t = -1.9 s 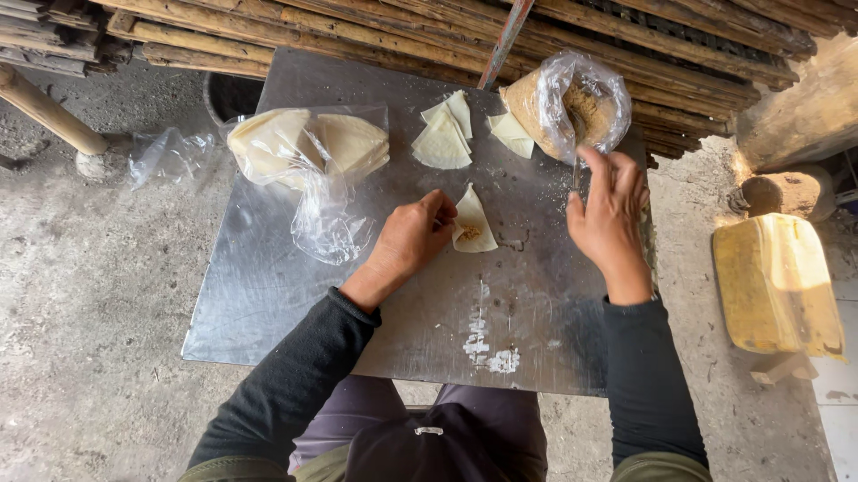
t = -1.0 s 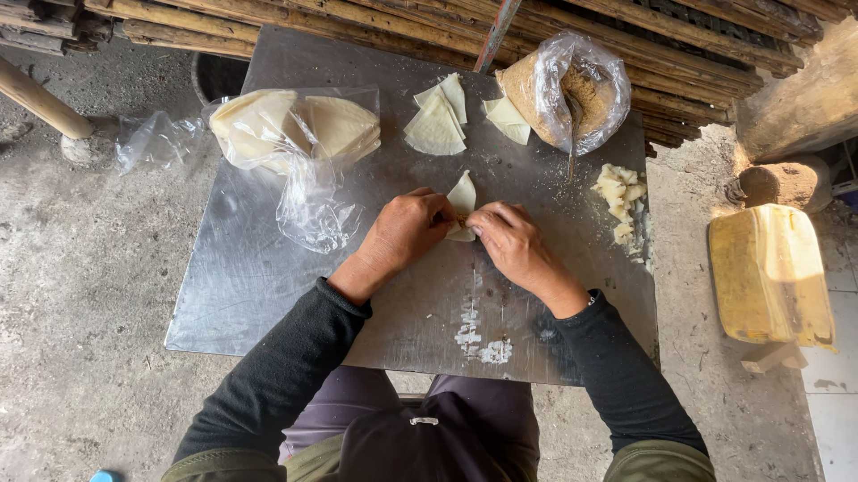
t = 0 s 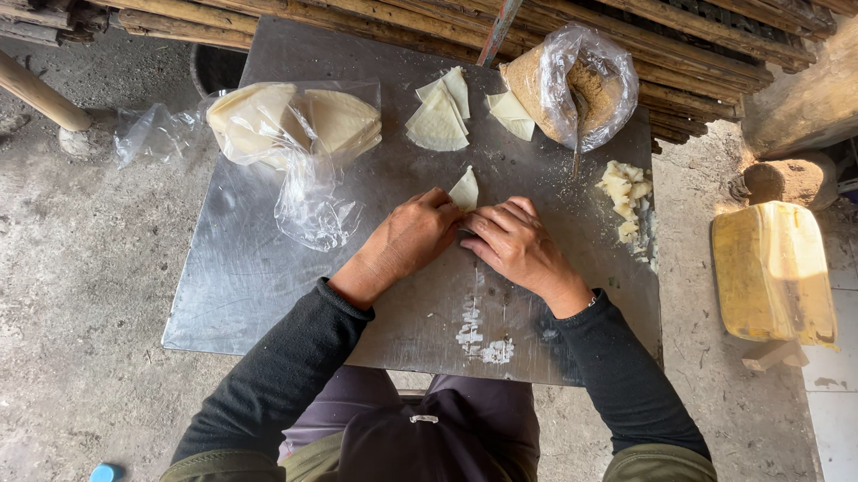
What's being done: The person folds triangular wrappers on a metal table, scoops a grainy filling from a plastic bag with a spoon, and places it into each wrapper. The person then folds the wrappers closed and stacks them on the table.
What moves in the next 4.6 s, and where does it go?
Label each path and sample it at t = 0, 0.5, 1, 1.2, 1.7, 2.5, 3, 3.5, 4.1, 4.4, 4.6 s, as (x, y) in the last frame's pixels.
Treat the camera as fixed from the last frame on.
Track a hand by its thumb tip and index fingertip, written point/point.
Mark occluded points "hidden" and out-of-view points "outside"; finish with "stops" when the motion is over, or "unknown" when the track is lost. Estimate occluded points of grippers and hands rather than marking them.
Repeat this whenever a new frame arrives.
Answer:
left hand: (459, 228)/(462, 215) (456, 221)/(455, 213) (454, 210)/(449, 201) (453, 229)/(455, 216) (453, 212)/(445, 205) (455, 206)/(447, 200) (456, 200)/(449, 195) (458, 201)/(451, 193) (461, 206)/(457, 196) (452, 202)/(455, 186) (455, 202)/(454, 188)
right hand: (469, 241)/(467, 223) (479, 224)/(476, 219) (467, 236)/(468, 224) (465, 228)/(468, 220) (466, 223)/(471, 215) (473, 216)/(477, 212) (479, 209)/(482, 207) (482, 209)/(484, 200) (466, 223)/(473, 182) (471, 215)/(473, 173) (474, 210)/(477, 187)

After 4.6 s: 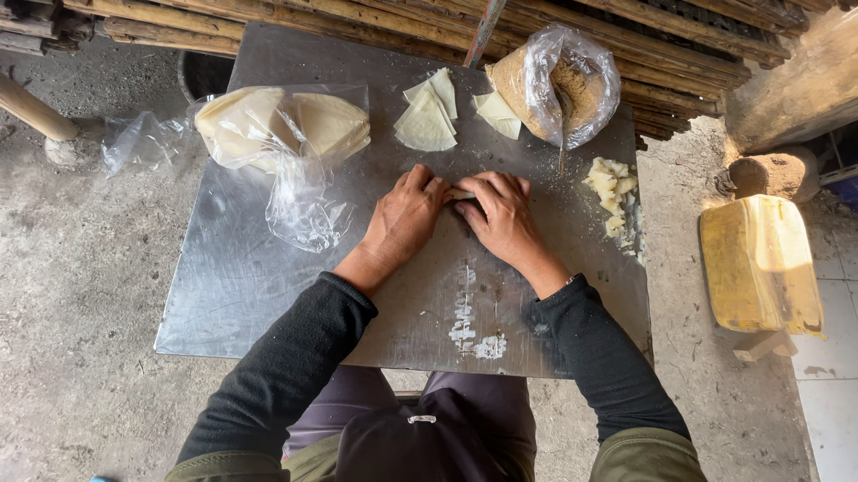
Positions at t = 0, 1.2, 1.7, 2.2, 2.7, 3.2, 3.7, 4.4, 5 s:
thin white triangular wrapper: (499, 114) (499, 114) (499, 114) (480, 91) (441, 173) (445, 192) (459, 196) (454, 198) (456, 189)
left hand: (442, 199)/(440, 185) (422, 166)/(413, 165) (411, 167)/(403, 158) (414, 173)/(405, 162) (421, 156)/(421, 150) (423, 179)/(436, 158) (438, 191)/(447, 174) (438, 194)/(432, 180) (437, 206)/(433, 188)
right hand: (461, 206)/(463, 183) (436, 345)/(441, 341) (481, 240)/(475, 221) (499, 114)/(499, 103) (461, 195)/(466, 187) (466, 202)/(467, 185) (475, 184)/(478, 182) (444, 230)/(454, 204) (457, 210)/(455, 203)

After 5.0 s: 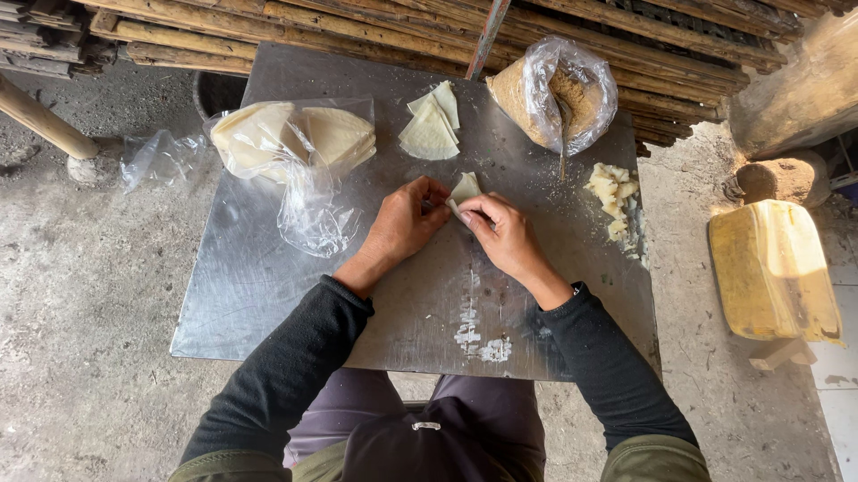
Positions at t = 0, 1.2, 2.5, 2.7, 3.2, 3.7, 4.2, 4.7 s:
thin white triangular wrapper: (464, 195) (469, 206) (473, 223) (482, 225) stops
cream triangular wrapper: (461, 197) (466, 209) (410, 203) (411, 204) (414, 205) (417, 209) (415, 209) (416, 216)
left hand: (446, 212)/(442, 194) (466, 208)/(449, 198) (385, 196)/(394, 187) (384, 195)/(403, 179) (391, 203)/(410, 175) (387, 201)/(414, 185) (385, 203)/(411, 185) (389, 198)/(397, 184)
right hand: (465, 215)/(463, 208) (480, 196)/(487, 176) (482, 209)/(484, 184) (495, 203)/(500, 180) (643, 201)/(636, 188) (639, 261)/(620, 235) (643, 263)/(624, 235) (657, 258)/(626, 251)

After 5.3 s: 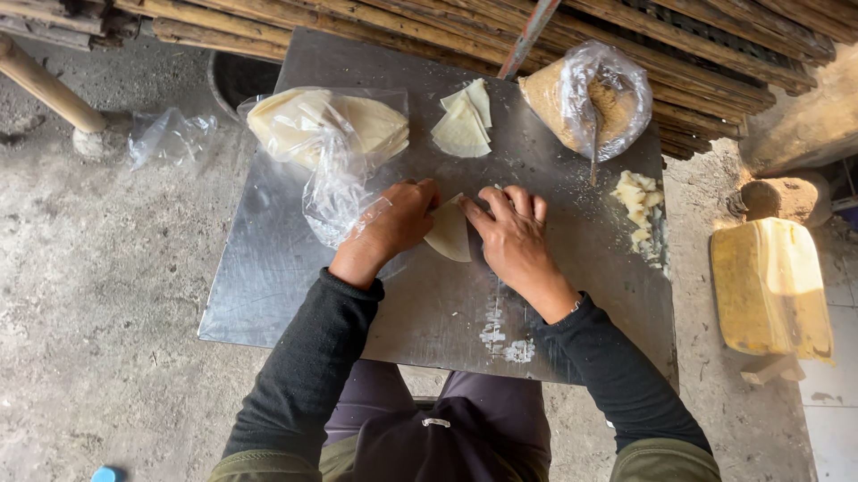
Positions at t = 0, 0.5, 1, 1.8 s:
right hand: (489, 223)/(461, 198) (496, 210)/(475, 186) (488, 217)/(465, 191) (482, 220)/(462, 195)

